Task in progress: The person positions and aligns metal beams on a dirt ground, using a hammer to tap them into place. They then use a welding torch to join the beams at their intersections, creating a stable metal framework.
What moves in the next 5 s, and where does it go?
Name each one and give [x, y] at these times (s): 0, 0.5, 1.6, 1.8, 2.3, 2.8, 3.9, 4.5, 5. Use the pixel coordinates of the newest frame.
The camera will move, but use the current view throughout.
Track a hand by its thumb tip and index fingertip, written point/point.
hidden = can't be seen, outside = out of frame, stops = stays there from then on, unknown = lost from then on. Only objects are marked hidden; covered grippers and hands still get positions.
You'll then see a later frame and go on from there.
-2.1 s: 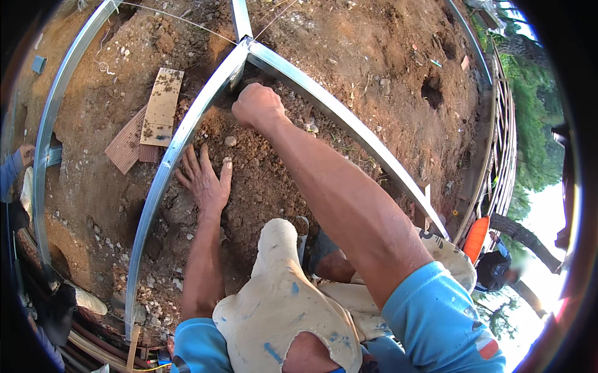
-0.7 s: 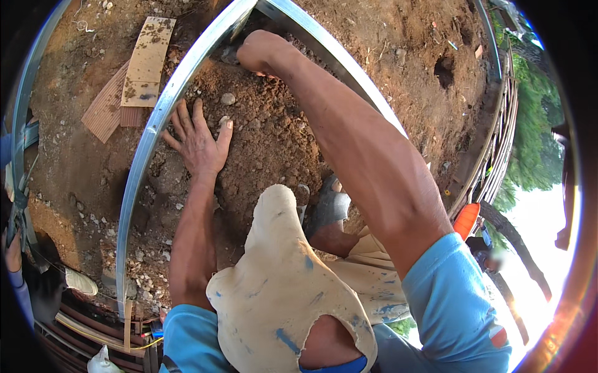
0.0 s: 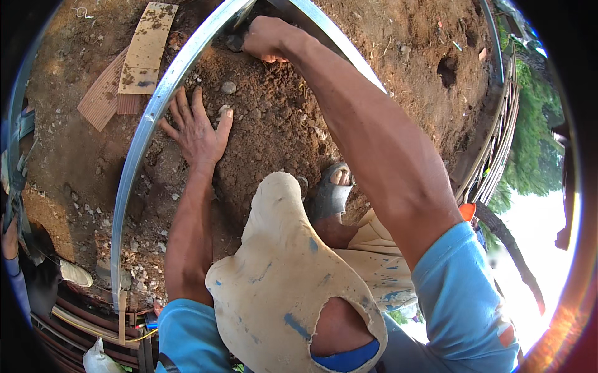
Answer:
metal trowel with wooden handle: [235, 42] hidden [233, 44] [210, 52] [248, 59] [340, 167] [355, 175] stops
left hand: [229, 110]/[196, 87] [230, 110]/[197, 87] [228, 111]/[196, 87] [227, 111]/[195, 88] [223, 109]/[193, 87] [228, 23]/[224, 20] [200, 19]/[209, 25] [226, 23]/[230, 28] outside
right hand: [258, 50]/[259, 57] [257, 45]/[258, 37] [231, 54]/[233, 52] [220, 48]/[216, 53] [283, 80]/[279, 89] [372, 200]/[366, 174] [376, 209]/[370, 207] stops

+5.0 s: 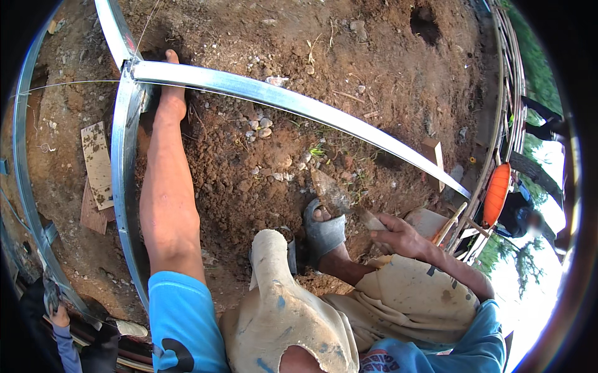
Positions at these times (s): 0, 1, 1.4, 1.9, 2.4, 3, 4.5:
left hand: [173, 50]/[175, 56] [183, 99]/[182, 89] [183, 98]/[181, 94] [232, 217]/[229, 213] [155, 94]/[156, 88] [140, 97]/[148, 87] [140, 107]/[145, 98]
right hand: [372, 236]/[368, 233] [372, 235]/[372, 235] [371, 237]/[371, 235] [372, 236]/[371, 235] [373, 235]/[373, 235] [374, 240]/[376, 242] [376, 239]/[377, 238]

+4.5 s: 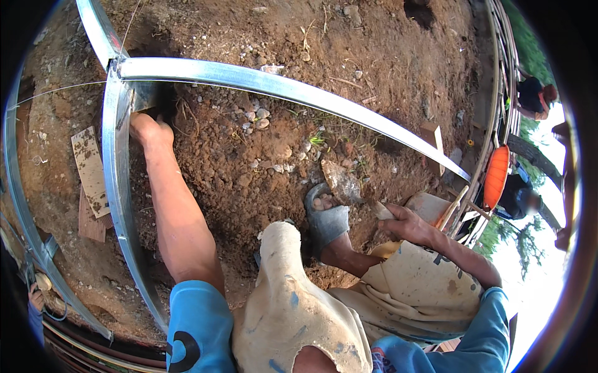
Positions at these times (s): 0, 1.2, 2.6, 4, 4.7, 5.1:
left hand: [130, 108]/[134, 98] [158, 78]/[169, 83] [203, 165]/[209, 153] [133, 95]/[146, 85] [146, 114]/[154, 103] [175, 75]/[169, 70]

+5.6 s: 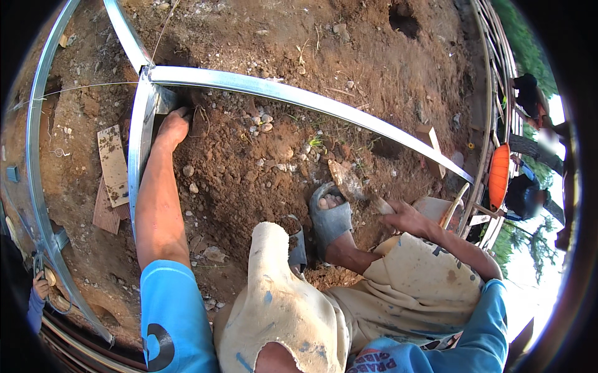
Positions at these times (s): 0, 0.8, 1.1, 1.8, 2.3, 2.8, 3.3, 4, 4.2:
metal trowel with wooden handle: [355, 188] [354, 184] [352, 183] [372, 193] stops
left hand: [189, 113]/[189, 111] [216, 214]/[210, 200] [193, 124]/[186, 118] [220, 206]/[223, 207] [270, 277]/[263, 264] [308, 365]/[314, 342] outside outside outside
right hand: [387, 221]/[386, 219] [385, 214]/[388, 211] [385, 211]/[388, 208] [378, 212]/[377, 208] [347, 197]/[338, 199] [443, 213]/[420, 222] [467, 244]/[462, 242] [432, 334]/[434, 324] outside/[412, 372]

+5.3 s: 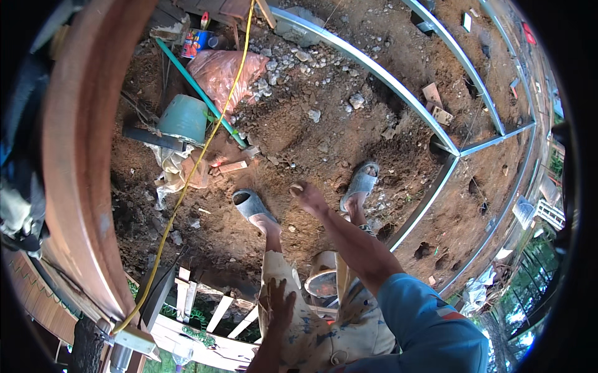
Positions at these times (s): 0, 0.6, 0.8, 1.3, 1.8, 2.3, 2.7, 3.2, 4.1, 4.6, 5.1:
small flat wooden block: [233, 167] [227, 172] [228, 172] [317, 182] [441, 177] [453, 162] [443, 148] [436, 141] hidden hidden hidden
left hand: [298, 299]/[288, 285] [294, 303]/[282, 292] [294, 301]/[283, 291] [277, 282]/[270, 279] [281, 250]/[277, 245] [419, 218]/[420, 198] [452, 155]/[448, 129] [423, 122]/[432, 101] [423, 114]/[430, 103] [425, 108]/[434, 98] [432, 111]/[440, 99]
right hand: [291, 193]/[293, 187] [231, 176]/[237, 175] [237, 179]/[244, 173] [311, 194]/[315, 189] [413, 183]/[411, 179] [434, 159]/[429, 156] [430, 145]/[422, 141] [428, 136]/[420, 133] [422, 123]/[424, 123] [426, 125]/[428, 123] [422, 124]/[421, 119]

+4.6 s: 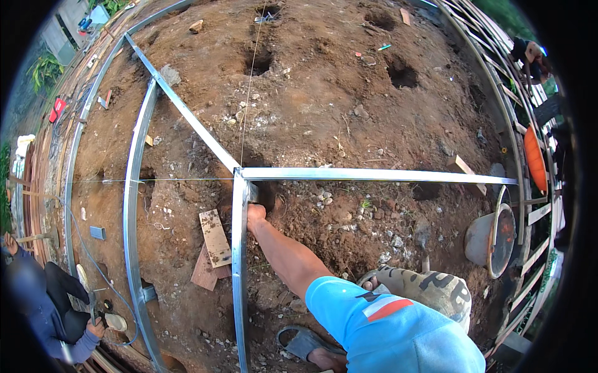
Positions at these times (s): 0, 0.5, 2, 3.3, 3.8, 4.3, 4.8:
small flat wooden block: hidden hidden [278, 221] hidden hidden hidden [269, 211]
right hand: [243, 205]/[239, 204] [246, 202]/[242, 205] [274, 223]/[271, 220] [249, 210]/[246, 206] [239, 209]/[238, 211] [243, 216]/[242, 215] [265, 223]/[271, 223]

